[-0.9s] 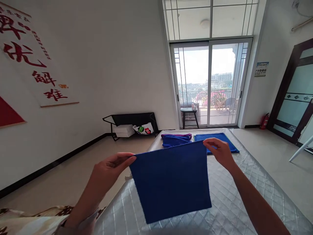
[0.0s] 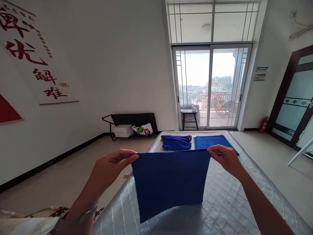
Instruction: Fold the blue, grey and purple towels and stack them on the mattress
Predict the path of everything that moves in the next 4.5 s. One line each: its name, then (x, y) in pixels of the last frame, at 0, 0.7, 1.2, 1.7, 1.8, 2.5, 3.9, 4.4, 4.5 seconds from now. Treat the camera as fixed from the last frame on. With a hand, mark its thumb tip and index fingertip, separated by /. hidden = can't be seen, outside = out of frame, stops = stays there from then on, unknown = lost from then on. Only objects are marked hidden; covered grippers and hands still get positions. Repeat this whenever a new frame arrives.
folded blue towel: (171, 181) (193, 181) (189, 189) (187, 196) (187, 197) (188, 195) stops
left hand: (140, 154)/(134, 155) (160, 178)/(158, 178) (165, 203)/(168, 206) (152, 220)/(155, 223) (151, 224)/(154, 226) (154, 214)/(156, 212) (192, 175)/(191, 168) (177, 174)/(172, 166) (176, 173)/(171, 166)
right hand: (209, 150)/(207, 152) (228, 142)/(221, 140) (181, 152)/(175, 153) (213, 217)/(212, 200) (213, 217)/(213, 201) (207, 200)/(210, 187) (202, 173)/(206, 166) stops

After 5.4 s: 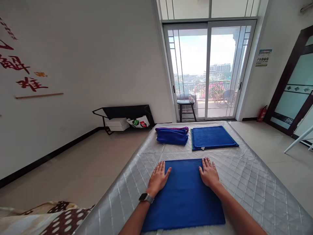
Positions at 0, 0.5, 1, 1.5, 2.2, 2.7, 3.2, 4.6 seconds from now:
left hand: (172, 168)/(167, 161) (170, 168)/(165, 161) (190, 175)/(186, 165) (176, 175)/(170, 166) (167, 176)/(162, 167) (171, 178)/(167, 168) (199, 195)/(197, 180) (181, 175)/(178, 166)
right hand: (200, 167)/(202, 158) (200, 166)/(204, 158) (201, 171)/(205, 161) (201, 170)/(204, 161) (201, 169)/(204, 160) (204, 184)/(207, 172) (204, 187)/(207, 174) (200, 174)/(203, 165)

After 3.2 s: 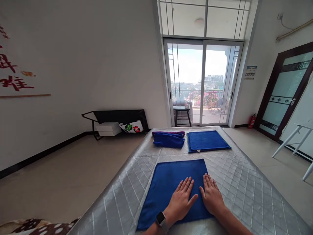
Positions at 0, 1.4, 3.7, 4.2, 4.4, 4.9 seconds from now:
left hand: (195, 195)/(194, 180) (178, 177)/(175, 168) unknown
right hand: (200, 187)/(203, 175) (197, 175)/(199, 166) (197, 175)/(199, 166) (196, 175)/(199, 166) (196, 175)/(199, 166) (195, 167)/(198, 160)

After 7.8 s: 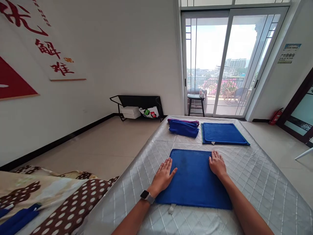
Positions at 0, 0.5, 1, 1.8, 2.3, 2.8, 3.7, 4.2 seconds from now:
folded blue towel: (193, 176) (193, 176) (193, 176) (195, 175) (208, 195) (230, 204) (224, 128) (222, 132)
left hand: (176, 168)/(173, 158) (190, 181)/(191, 168) (168, 202)/(173, 187) (157, 196)/(164, 195) unknown
right hand: (210, 156)/(212, 150) (210, 185)/(212, 172) (214, 194)/(212, 182) (232, 201)/(222, 196) (268, 220)/(259, 200) (293, 192)/(287, 180) (247, 134)/(244, 134) (245, 144)/(243, 144)

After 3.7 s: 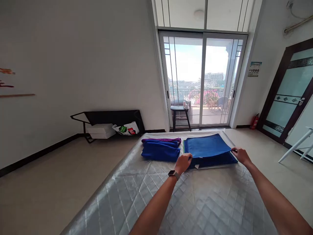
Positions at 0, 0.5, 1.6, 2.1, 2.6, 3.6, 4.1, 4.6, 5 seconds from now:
bright royal blue towel: (160, 152) (160, 152) (162, 188) (182, 227) (183, 234) (196, 230) outside outside (175, 199)
left hand: (189, 155)/(192, 155) (188, 169)/(193, 166) (141, 202)/(147, 194) (151, 220)/(155, 211) outside (127, 230)/(134, 223) (114, 216)/(117, 218) (82, 186)/(96, 177) outside/(24, 227)
right hand: (232, 149)/(229, 149) (232, 161)/(230, 161) (169, 216)/(160, 217) outside/(218, 233) outside (261, 228)/(259, 216) unknown

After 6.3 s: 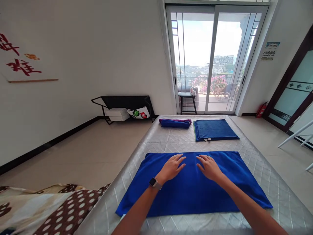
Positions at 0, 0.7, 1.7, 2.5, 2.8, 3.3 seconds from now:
left hand: (183, 163)/(185, 158) (155, 160)/(155, 153) (158, 158)/(157, 151) (155, 160)/(155, 152) (153, 158)/(153, 152) (195, 162)/(195, 154)
right hand: (198, 163)/(197, 156) (233, 157)/(234, 151) (190, 158)/(190, 151) (232, 155)/(232, 149) stops

